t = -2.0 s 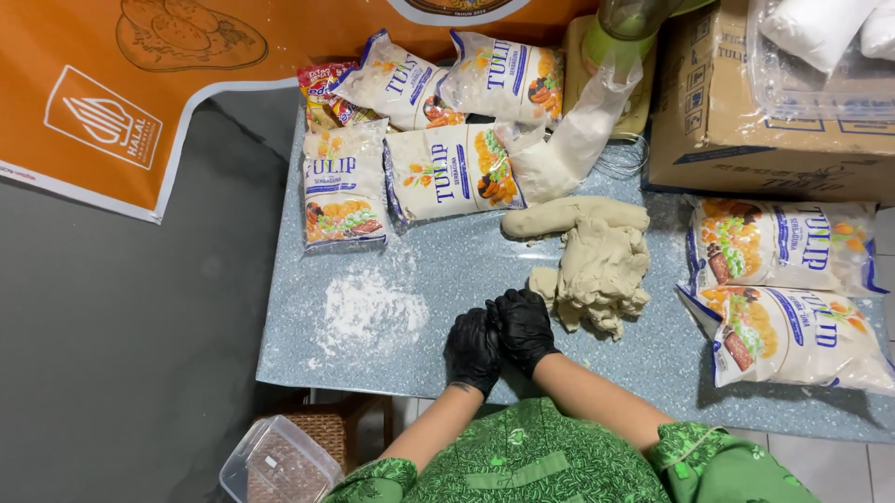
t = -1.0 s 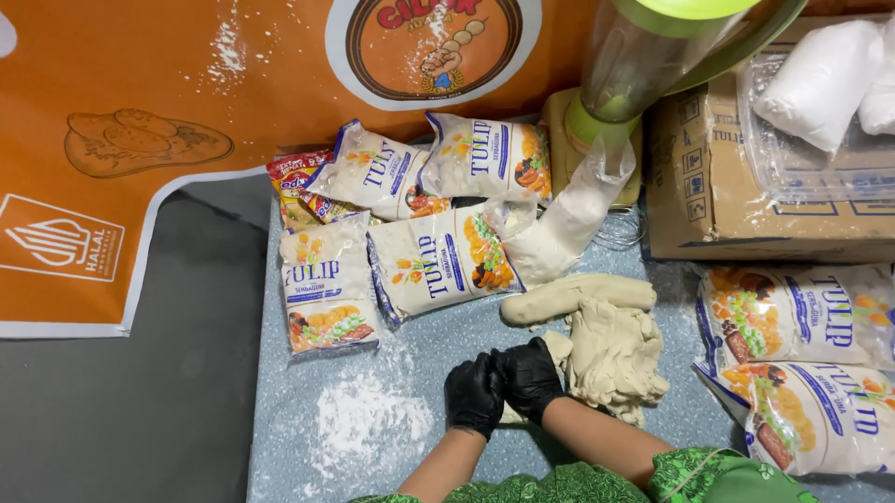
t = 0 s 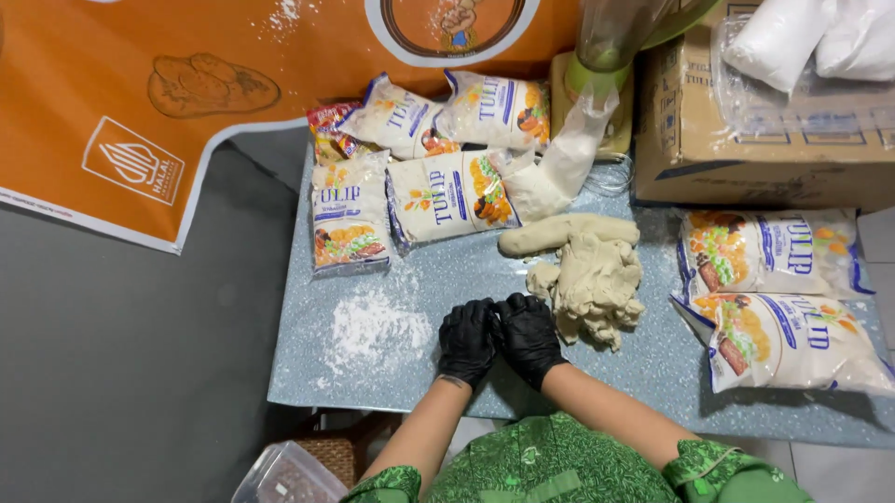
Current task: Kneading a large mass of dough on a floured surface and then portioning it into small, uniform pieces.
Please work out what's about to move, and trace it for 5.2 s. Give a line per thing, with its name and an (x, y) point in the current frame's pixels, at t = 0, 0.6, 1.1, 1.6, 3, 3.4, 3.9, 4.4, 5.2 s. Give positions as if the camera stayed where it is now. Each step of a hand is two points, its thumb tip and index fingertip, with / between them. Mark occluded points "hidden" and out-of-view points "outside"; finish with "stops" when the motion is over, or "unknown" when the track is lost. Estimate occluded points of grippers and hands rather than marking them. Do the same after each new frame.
small piece of pale dough: hidden hidden hidden hidden (508, 370) (508, 365) (502, 342) (475, 345) (492, 304)
left hand: (493, 322)/(491, 305) (496, 315)/(488, 319) (494, 298)/(487, 307) (495, 291)/(487, 296) (504, 342)/(494, 345) (503, 334)/(494, 342) (516, 361)/(507, 318) (511, 343)/(504, 327) (494, 285)/(485, 275)
right hand: (492, 322)/(496, 310) (494, 323)/(507, 318) (496, 312)/(509, 312) (493, 302)/(505, 306) (497, 329)/(504, 327) (502, 326)/(509, 326) (509, 332)/(495, 319) (509, 365)/(514, 334) (547, 261)/(555, 243)

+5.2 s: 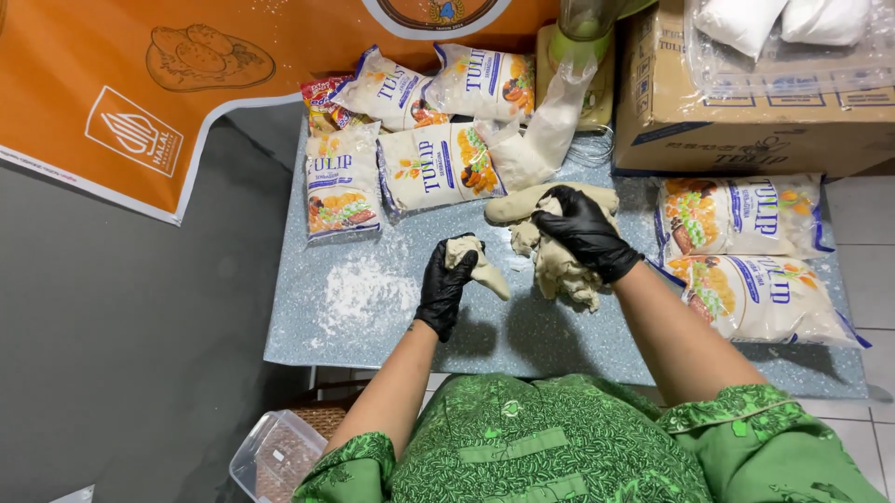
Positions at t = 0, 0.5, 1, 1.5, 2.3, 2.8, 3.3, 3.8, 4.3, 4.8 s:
small piece of pale dough: (475, 263) (500, 268) (522, 307) (537, 304) (502, 305) (515, 311) (487, 295) hidden hidden hidden
left hand: (477, 244)/(469, 236) (486, 261)/(482, 242) (506, 288)/(514, 271) (540, 311)/(532, 288) (488, 215)/(523, 217) (466, 210)/(492, 198) (461, 244)/(474, 248) (473, 291)/(467, 278) (448, 296)/(430, 270) (425, 283)/(423, 263)
right hand: (526, 219)/(535, 203) (537, 228)/(528, 194) (521, 324)/(528, 295) (521, 323)/(521, 276) (501, 289)/(504, 256) (521, 269)/(499, 256) (493, 284)/(483, 270) (468, 268)/(471, 252) (456, 284)/(458, 254) (460, 275)/(457, 256)

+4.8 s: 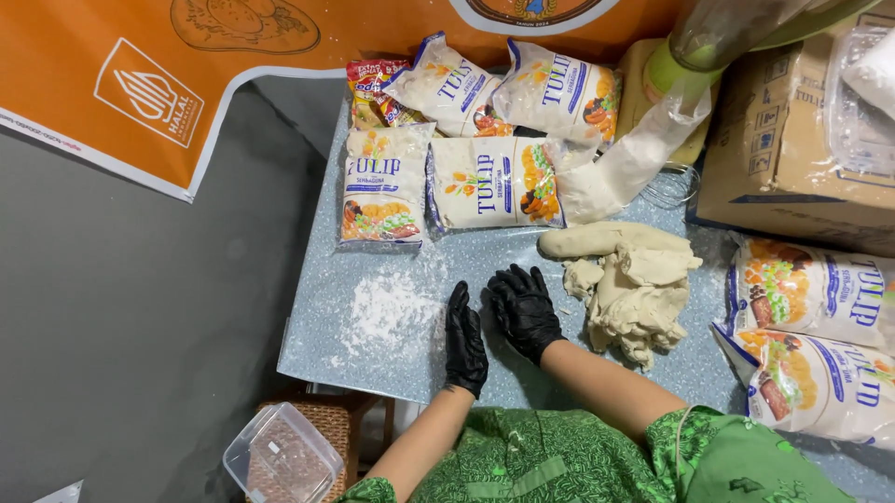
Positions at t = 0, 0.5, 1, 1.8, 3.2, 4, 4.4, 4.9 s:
small piece of pale dough: hidden (542, 331) (723, 326) (725, 310) (760, 411) (570, 370) hidden hidden
left hand: (455, 309)/(453, 285) (517, 315)/(489, 284) (576, 302)/(547, 267) (577, 329)/(556, 292) (593, 418)/(621, 395) (534, 349)/(540, 331) (494, 324)/(492, 300) (504, 315)/(499, 293)
right hand: (493, 304)/(492, 282) (528, 355)/(535, 302) (706, 332)/(747, 285) (711, 318)/(748, 274) (749, 412)/(802, 392) (565, 379)/(580, 332) (526, 313)/(532, 280) (502, 325)/(508, 284)

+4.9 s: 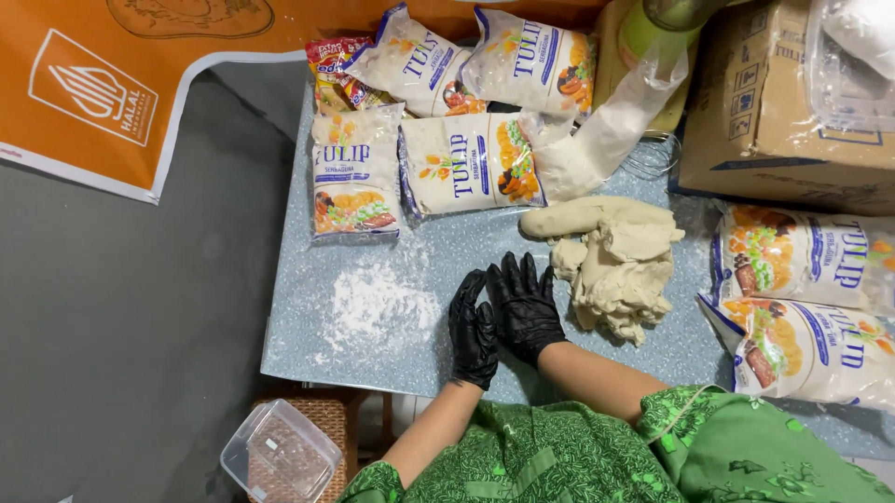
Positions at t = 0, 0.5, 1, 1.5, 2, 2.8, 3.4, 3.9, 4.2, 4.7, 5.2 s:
small piece of pale dough: hidden hidden (529, 329) (525, 336) hidden hidden (512, 305) (502, 325) (516, 320) (518, 313) (515, 324)
left hand: (485, 299)/(478, 277) (478, 298)/(478, 275) (510, 315)/(509, 286) (525, 349)/(524, 322) (509, 304)/(503, 310) (526, 297)/(516, 313) (506, 322)/(498, 299) (493, 330)/(489, 277) (456, 319)/(450, 274) (453, 312)/(448, 275) (487, 329)/(477, 307)
right hand: (486, 308)/(490, 266) (482, 307)/(488, 264) (529, 303)/(516, 284) (524, 347)/(527, 317) (518, 336)/(523, 321) (519, 337)/(529, 321) (524, 326)/(521, 287) (509, 296)/(507, 268) (460, 319)/(454, 267) (460, 315)/(454, 267) (545, 322)/(547, 290)

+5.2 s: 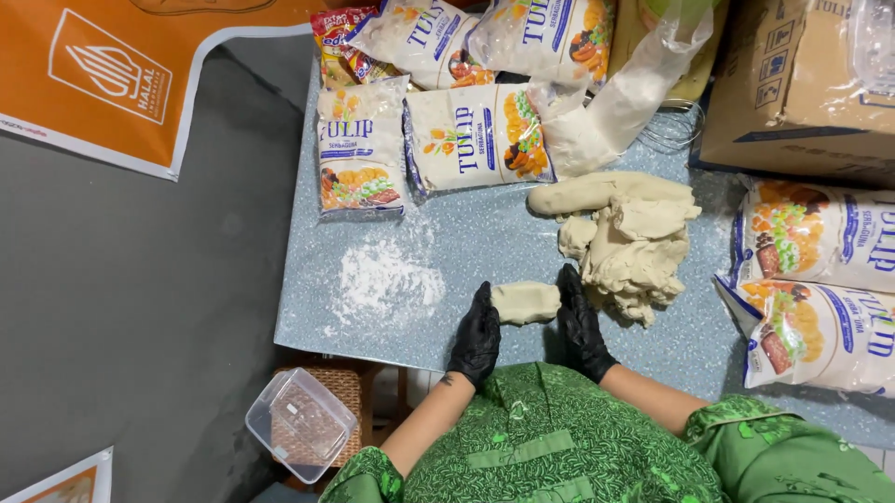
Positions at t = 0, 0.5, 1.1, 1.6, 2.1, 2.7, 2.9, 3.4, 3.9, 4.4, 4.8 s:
small piece of pale dough: (524, 302) (520, 299) (535, 333) (521, 307) (507, 315) (531, 307) (515, 307) (521, 319) (524, 331) (529, 327) (532, 324)
left hand: (496, 307)/(487, 285) (515, 309)/(503, 267) (539, 308)/(525, 323) (512, 313)/(494, 277) (486, 336)/(478, 306) (465, 318)/(455, 291) (489, 333)/(474, 302) (499, 328)/(492, 299) (506, 333)/(505, 309) (456, 312)/(459, 292) (435, 332)/(437, 312)
right hand: (555, 300)/(559, 268) (535, 314)/(535, 270) (542, 344)/(534, 315) (533, 312)/(537, 276) (483, 309)/(481, 258) (472, 312)/(460, 277) (537, 301)/(543, 265) (529, 311)/(535, 292) (544, 344)/(542, 308) (479, 330)/(475, 282) (467, 323)/(469, 276)

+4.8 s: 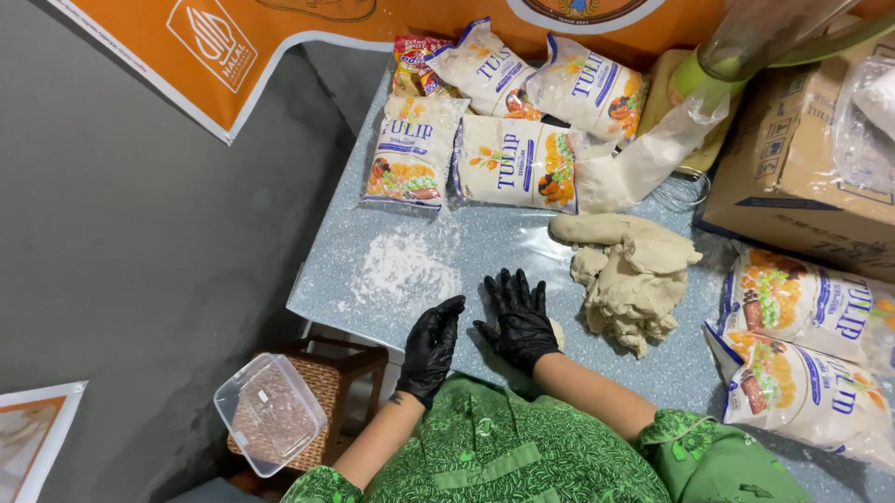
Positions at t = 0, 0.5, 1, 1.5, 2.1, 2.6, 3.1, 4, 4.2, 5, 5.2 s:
small piece of pale dough: (538, 334) (531, 335) (531, 335) (533, 337) (533, 340) (533, 343) (532, 333) (538, 310) stops
left hand: (453, 318)/(459, 300) (443, 312)/(447, 293) (457, 319)/(461, 303) (513, 339)/(516, 310) (536, 316)/(539, 304) (529, 349)/(532, 322) (524, 343)/(521, 323) (495, 305)/(513, 296) (525, 332)/(507, 290) (504, 300)/(490, 282) (522, 304)/(499, 287)
right hand: (475, 325)/(485, 282) (470, 300)/(470, 297) (629, 266)/(632, 267) (597, 313)/(596, 307) (528, 335)/(534, 317) (535, 359)/(536, 330) (540, 351)/(539, 324) (527, 346)/(539, 296) (556, 352)/(554, 305) (554, 332)/(565, 293) (558, 306)/(567, 294)

